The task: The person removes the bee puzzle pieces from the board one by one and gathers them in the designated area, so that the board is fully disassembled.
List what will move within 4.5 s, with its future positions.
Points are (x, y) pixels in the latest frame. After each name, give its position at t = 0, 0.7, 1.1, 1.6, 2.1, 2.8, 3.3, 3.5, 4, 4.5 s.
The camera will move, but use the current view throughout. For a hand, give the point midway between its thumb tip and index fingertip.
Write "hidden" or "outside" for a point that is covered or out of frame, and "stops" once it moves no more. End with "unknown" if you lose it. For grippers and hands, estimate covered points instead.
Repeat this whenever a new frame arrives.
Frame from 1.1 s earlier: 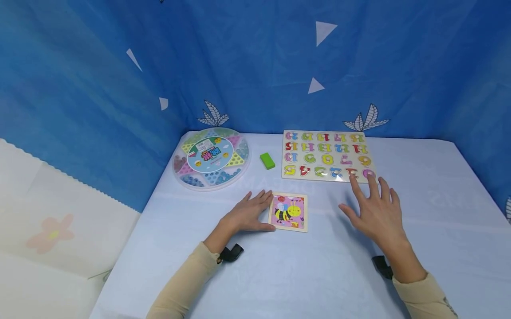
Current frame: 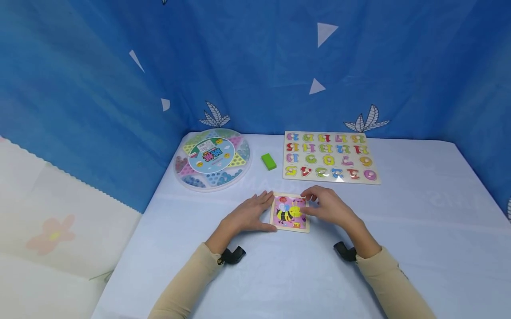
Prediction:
pink jigsaw corner piece with red flower: (282, 199) (282, 200) (282, 199) (283, 199) (283, 199) (282, 198) (285, 198) (288, 195) (307, 197) (318, 198)
right hand: (301, 206) (281, 204) (281, 204) (281, 204) (281, 203) (280, 202) (283, 200) (289, 199) (309, 200) (321, 201)

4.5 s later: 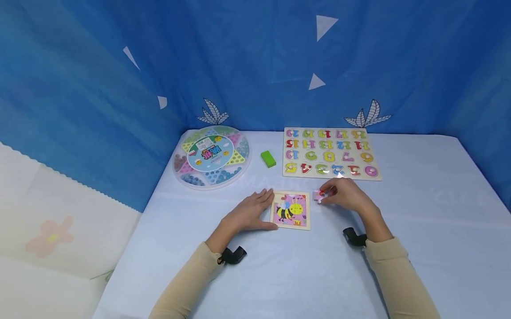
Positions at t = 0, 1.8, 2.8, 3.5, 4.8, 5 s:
right hand: (321, 199) (323, 199) (323, 198) (304, 204) (291, 203) (291, 203)

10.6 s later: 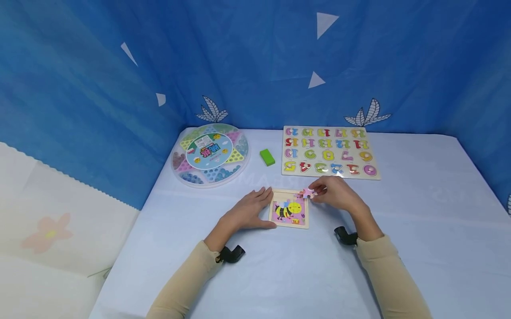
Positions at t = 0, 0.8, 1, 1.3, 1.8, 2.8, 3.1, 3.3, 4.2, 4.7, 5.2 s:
pink jigsaw edge piece with blue wing tip: (308, 192) (334, 192) (336, 193) (338, 195) (338, 196) (338, 196) (338, 196) (338, 196) (338, 196) (338, 196) hidden
right hand: (312, 196) (338, 195) (340, 197) (341, 198) (341, 199) (341, 200) (341, 199) (341, 199) (340, 199) (340, 199) (326, 197)

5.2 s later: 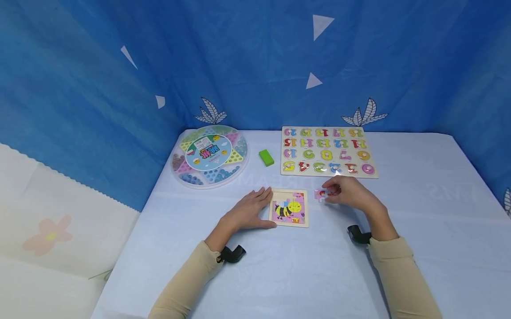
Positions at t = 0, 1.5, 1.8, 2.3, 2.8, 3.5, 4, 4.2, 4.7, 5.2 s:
right hand: (325, 196) (299, 202) (299, 203) (299, 203) (299, 204) (299, 203) (299, 202) stops

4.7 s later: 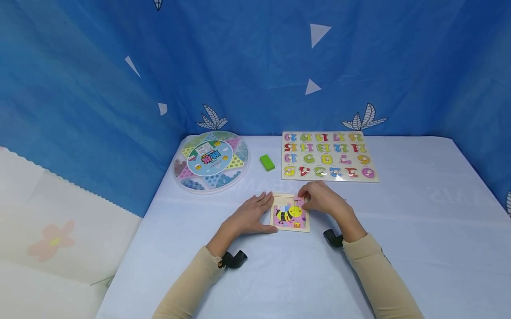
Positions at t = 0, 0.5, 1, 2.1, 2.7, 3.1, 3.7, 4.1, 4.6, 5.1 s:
pink jigsaw corner piece with yellow tab: (300, 201) (301, 200) (302, 201) (316, 202) (327, 202) (337, 202) (348, 202) (353, 202) stops
right hand: (300, 205) (301, 203) (303, 203) (318, 205) (330, 207) (340, 206) (350, 204) (357, 204) stops

